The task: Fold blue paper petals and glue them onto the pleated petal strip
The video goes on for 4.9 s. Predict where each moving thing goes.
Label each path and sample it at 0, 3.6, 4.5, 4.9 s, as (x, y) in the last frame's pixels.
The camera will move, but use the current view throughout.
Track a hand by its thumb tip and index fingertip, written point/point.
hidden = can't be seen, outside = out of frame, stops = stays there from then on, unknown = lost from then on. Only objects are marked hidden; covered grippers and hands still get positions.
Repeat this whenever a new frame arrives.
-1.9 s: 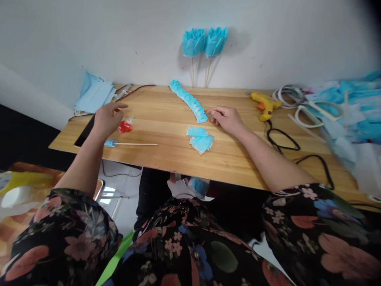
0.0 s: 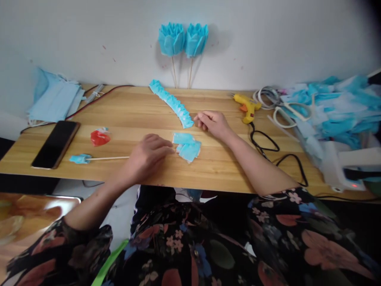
right hand: (197, 114)/(194, 122) (205, 108)/(195, 91) (206, 106)/(199, 112) (203, 109)/(197, 120)

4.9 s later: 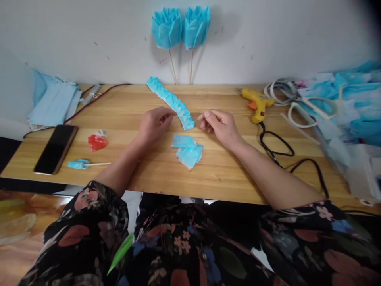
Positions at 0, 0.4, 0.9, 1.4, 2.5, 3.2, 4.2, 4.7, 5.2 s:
blue and white paper square: (184, 142) (184, 142) (184, 142) (184, 142) (192, 126) (198, 116) (193, 123) (193, 125) (188, 127)
left hand: (169, 117)/(175, 115) (178, 124)/(182, 127) (175, 118)/(175, 119) (174, 116)/(174, 117) unknown
right hand: (204, 109)/(198, 121) (197, 121)/(196, 132) (198, 122)/(206, 136) (194, 131)/(205, 139) (200, 118)/(203, 123) (211, 104)/(213, 112) (208, 109)/(206, 116) (198, 121)/(197, 111) (195, 129)/(190, 118)

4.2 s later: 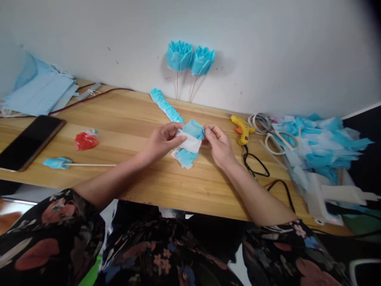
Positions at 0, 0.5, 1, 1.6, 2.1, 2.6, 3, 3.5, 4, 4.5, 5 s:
blue and white paper square: (191, 137) (190, 139) (185, 140) (192, 136) (188, 136) (191, 138) (187, 137) (195, 138) (189, 146) (188, 148) (190, 145)
left hand: (188, 138)/(186, 130) (184, 136)/(185, 127) (183, 134)/(184, 120) (185, 132)/(184, 122) (183, 135)/(179, 140) (185, 137)/(181, 143) (181, 133)/(187, 134) (187, 142)/(191, 140) (191, 139)/(185, 142) (188, 137)/(181, 145) (186, 129)/(182, 142)
right hand: (206, 128)/(202, 132) (196, 136)/(195, 127) (192, 142)/(188, 132) (193, 140)/(195, 121) (194, 141)/(191, 122) (196, 137)/(197, 138) (201, 141)/(194, 139) (200, 136)/(197, 137) (192, 142)/(197, 147) (194, 140)/(198, 150) (199, 136)/(202, 148)

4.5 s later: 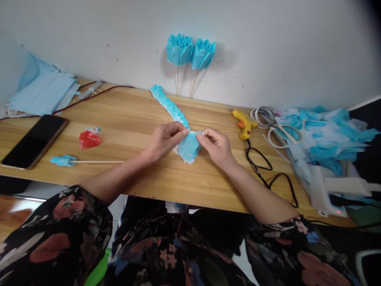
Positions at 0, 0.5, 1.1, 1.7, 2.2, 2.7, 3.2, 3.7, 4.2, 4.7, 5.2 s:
blue and white paper square: (190, 143) (192, 140) (191, 143) (191, 141) (191, 138) (193, 133) (192, 134) (192, 132) (191, 131) (193, 132) (194, 137)
left hand: (190, 132)/(183, 140) (188, 123)/(184, 137) (195, 134)/(185, 140) (188, 130)/(182, 136) (190, 129)/(182, 134) (181, 114)/(181, 132) (187, 128)/(180, 135) (187, 128)/(181, 135) (187, 125)/(180, 134) (188, 128)/(180, 137) (191, 128)/(183, 144)
right hand: (196, 135)/(200, 145) (201, 131)/(204, 143) (200, 133)/(204, 145) (202, 132)/(204, 144) (205, 127)/(197, 134) (197, 132)/(196, 137) (196, 132)/(197, 139) (199, 134)/(191, 137) (195, 135)/(193, 135) (208, 125)/(205, 128) (202, 128)/(205, 133)

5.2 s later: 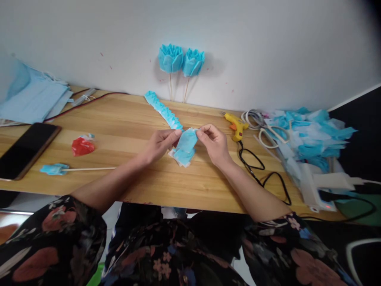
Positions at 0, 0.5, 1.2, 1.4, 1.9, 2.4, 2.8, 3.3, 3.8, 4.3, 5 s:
left hand: (184, 131)/(178, 147) (184, 137)/(180, 144) (184, 133)/(178, 139) (185, 133)/(179, 140) (178, 124)/(174, 129) (188, 135)/(187, 138) (186, 134)/(183, 139) (186, 133)/(184, 139) (184, 135)/(179, 147) (181, 132)/(177, 143) (189, 138)/(185, 140)
right hand: (195, 131)/(198, 136) (190, 136)/(194, 139) (200, 131)/(194, 127) (197, 131)/(188, 131) (194, 133)/(195, 138) (196, 133)/(199, 132) (197, 135)/(191, 139) (195, 131)/(196, 136) (193, 135)/(196, 142) (198, 130)/(200, 138) (199, 130)/(199, 138)

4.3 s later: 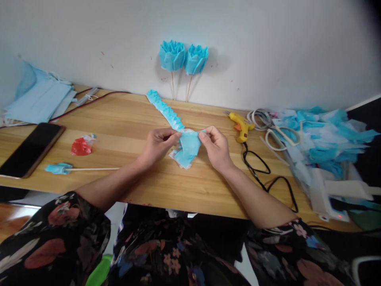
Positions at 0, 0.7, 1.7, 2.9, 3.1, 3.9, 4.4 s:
blue and white paper square: (190, 143) (190, 144) (186, 143) (187, 138) (186, 139) (187, 139) (196, 137)
left hand: (181, 134)/(177, 145) (190, 141)/(186, 142) (182, 129)/(176, 142) (185, 140)/(184, 134) (184, 140)/(184, 132) (188, 145)/(188, 132) (181, 145)/(187, 125)
right hand: (199, 132)/(202, 140) (200, 132)/(201, 140) (192, 141)/(189, 140) (195, 136)/(195, 141) (195, 136)/(196, 141) (192, 139)/(190, 146) (204, 130)/(202, 135)

